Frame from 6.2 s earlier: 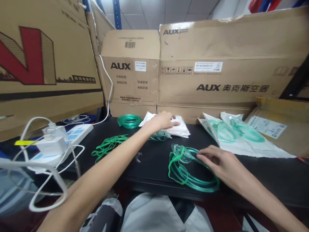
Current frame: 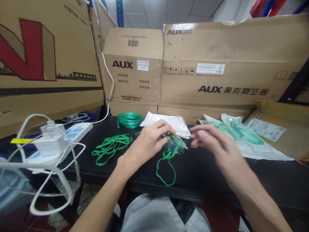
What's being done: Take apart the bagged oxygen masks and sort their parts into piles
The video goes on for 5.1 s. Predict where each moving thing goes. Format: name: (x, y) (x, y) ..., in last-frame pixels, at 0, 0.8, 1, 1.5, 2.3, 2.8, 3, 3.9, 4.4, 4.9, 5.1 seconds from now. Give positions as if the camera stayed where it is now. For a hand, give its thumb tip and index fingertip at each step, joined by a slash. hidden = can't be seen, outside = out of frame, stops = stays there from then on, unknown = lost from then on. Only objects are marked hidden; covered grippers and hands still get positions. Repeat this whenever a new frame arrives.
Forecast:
clear oxygen mask: (175, 144) (181, 141) (182, 142) (190, 139) (189, 136) (192, 134) (191, 135) (197, 142) (185, 149) (243, 123) (239, 123)
green elastic strap: (167, 166) (185, 164) (179, 163) (179, 158) (176, 155) (177, 152) (175, 141) (186, 162) (186, 163) (193, 135) (209, 144)
left hand: (169, 136)/(177, 138) (179, 132)/(174, 138) (184, 138)/(178, 146) (177, 142)/(176, 148) (183, 141)/(183, 143) (186, 143)/(182, 138) (183, 141)/(183, 144) (180, 159)/(176, 154) (178, 158)/(175, 160) (169, 149)/(166, 149) (177, 145)/(174, 142)
right hand: (197, 136)/(190, 132) (187, 138)/(180, 136) (186, 141)/(180, 139) (193, 135)/(190, 136) (184, 145)/(183, 130) (189, 142)/(189, 128) (187, 143)/(185, 128) (192, 137)/(194, 144) (180, 144)/(183, 148) (240, 117)/(237, 121) (233, 117)/(229, 120)

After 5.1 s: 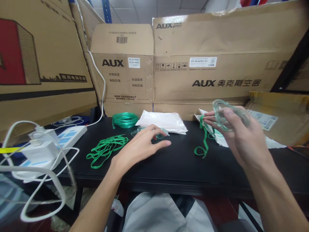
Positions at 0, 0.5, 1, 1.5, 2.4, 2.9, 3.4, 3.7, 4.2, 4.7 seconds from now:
clear oxygen mask: (230, 115) (218, 122) (212, 124) (207, 125) (211, 125) (196, 136) (183, 139) (178, 134) (181, 135) (179, 137)
green elastic strap: (203, 139) (182, 151) (185, 146) (185, 142) (126, 120) (114, 139) hidden hidden hidden hidden
metal nose clip: hidden hidden hidden hidden hidden hidden hidden (173, 129) (177, 131) (176, 136)
left hand: (171, 143)/(169, 139) (188, 138)/(183, 137) (183, 137)/(184, 135) (189, 145)/(179, 132) (125, 113)/(127, 113) (116, 125)/(114, 125) (175, 133)/(174, 145) (175, 130)/(176, 136) (174, 130)/(178, 137) (175, 135)/(181, 135)
right hand: (224, 110)/(221, 114) (212, 115)/(205, 117) (208, 117)/(201, 121) (201, 121)/(192, 124) (207, 120)/(195, 123) (191, 131)/(189, 136) (178, 139)/(179, 134) (177, 139)/(172, 126) (180, 136)/(176, 126) (181, 138)/(177, 125)

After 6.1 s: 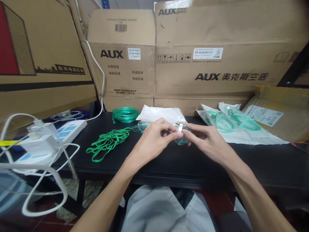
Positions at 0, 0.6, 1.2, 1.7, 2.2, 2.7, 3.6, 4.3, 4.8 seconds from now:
clear oxygen mask: (181, 134) (184, 138) (184, 138) (185, 138) (189, 138) (199, 135) (162, 128) hidden hidden
metal nose clip: (180, 129) (182, 133) (182, 134) (177, 136) (155, 144) (136, 152) hidden hidden hidden
clear oxygen mask: hidden hidden hidden hidden hidden hidden (224, 119) (224, 119) (218, 117)
left hand: (184, 134)/(182, 136) (184, 139)/(187, 130) (180, 141)/(183, 131) (179, 143)/(181, 133) (154, 150)/(151, 148) (139, 157)/(144, 144) (154, 126)/(157, 123) (176, 136)/(179, 132) (211, 174)/(214, 172)
right hand: (182, 131)/(176, 124) (182, 132)/(174, 128) (183, 139)/(182, 131) (182, 142)/(178, 132) (184, 141)/(184, 135) (194, 137)/(193, 129) (164, 130)/(163, 125) (223, 137)/(227, 141) (228, 115)/(224, 116)

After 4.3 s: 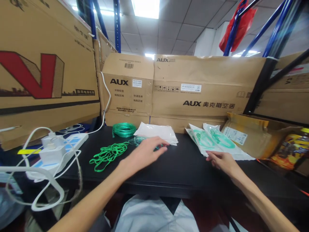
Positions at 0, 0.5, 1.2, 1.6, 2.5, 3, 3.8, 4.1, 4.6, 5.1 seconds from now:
white packaging bag: (203, 140) (201, 139) (181, 134) (157, 132) (158, 134) (156, 133) stops
green tubing coil: (205, 140) (203, 137) (187, 135) (231, 150) (176, 166) (174, 168) (175, 169) (177, 165) (179, 165) (184, 151)
clear oxygen mask: (203, 138) (201, 135) (187, 135) (223, 147) (172, 159) (170, 156) (167, 160) (161, 157) (162, 157) (163, 157)
green elastic strap: hidden hidden (184, 137) (226, 154) (179, 166) (179, 168) (177, 172) (173, 169) (174, 168) (174, 164)
left hand: (166, 150)/(169, 147) (190, 180)/(193, 179) (164, 120)/(160, 122) (148, 125)/(147, 120) (172, 129)/(168, 130) (171, 143)/(171, 148) (170, 158)/(167, 161) (164, 151)/(164, 156) (170, 154)/(167, 158) (172, 152)/(172, 157)
right hand: (204, 153)/(207, 156) (209, 135)/(206, 135) (200, 137)/(200, 135) (250, 155)/(246, 153) (187, 157)/(184, 155) (183, 157)/(175, 155) (177, 156)/(174, 162) (173, 155)/(171, 156) (183, 160)/(189, 162) (192, 140)/(189, 138)

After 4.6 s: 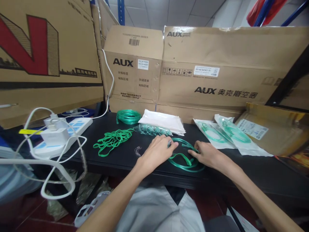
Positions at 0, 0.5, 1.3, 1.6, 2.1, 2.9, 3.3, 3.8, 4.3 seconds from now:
green tubing coil: (186, 156) (194, 141) (192, 143) (193, 143) (196, 139) (192, 140) (155, 102) (130, 110) (130, 113)
clear oxygen mask: (168, 146) (170, 146) hidden hidden hidden (159, 152) stops
left hand: (177, 143)/(173, 148) (180, 142)/(180, 147) (192, 147)/(188, 137) (182, 144)/(182, 140) (180, 138)/(182, 138) (183, 125)/(188, 120) (142, 94)/(145, 87) (125, 102)/(122, 102) (159, 156)/(161, 146)
right hand: (190, 151)/(197, 153) (203, 131)/(199, 128) (194, 141)/(188, 140) (197, 141)/(191, 138) (206, 130)/(203, 129) (202, 130)/(201, 129) (207, 125)/(204, 118) (208, 127)/(204, 120) (175, 146)/(172, 141)

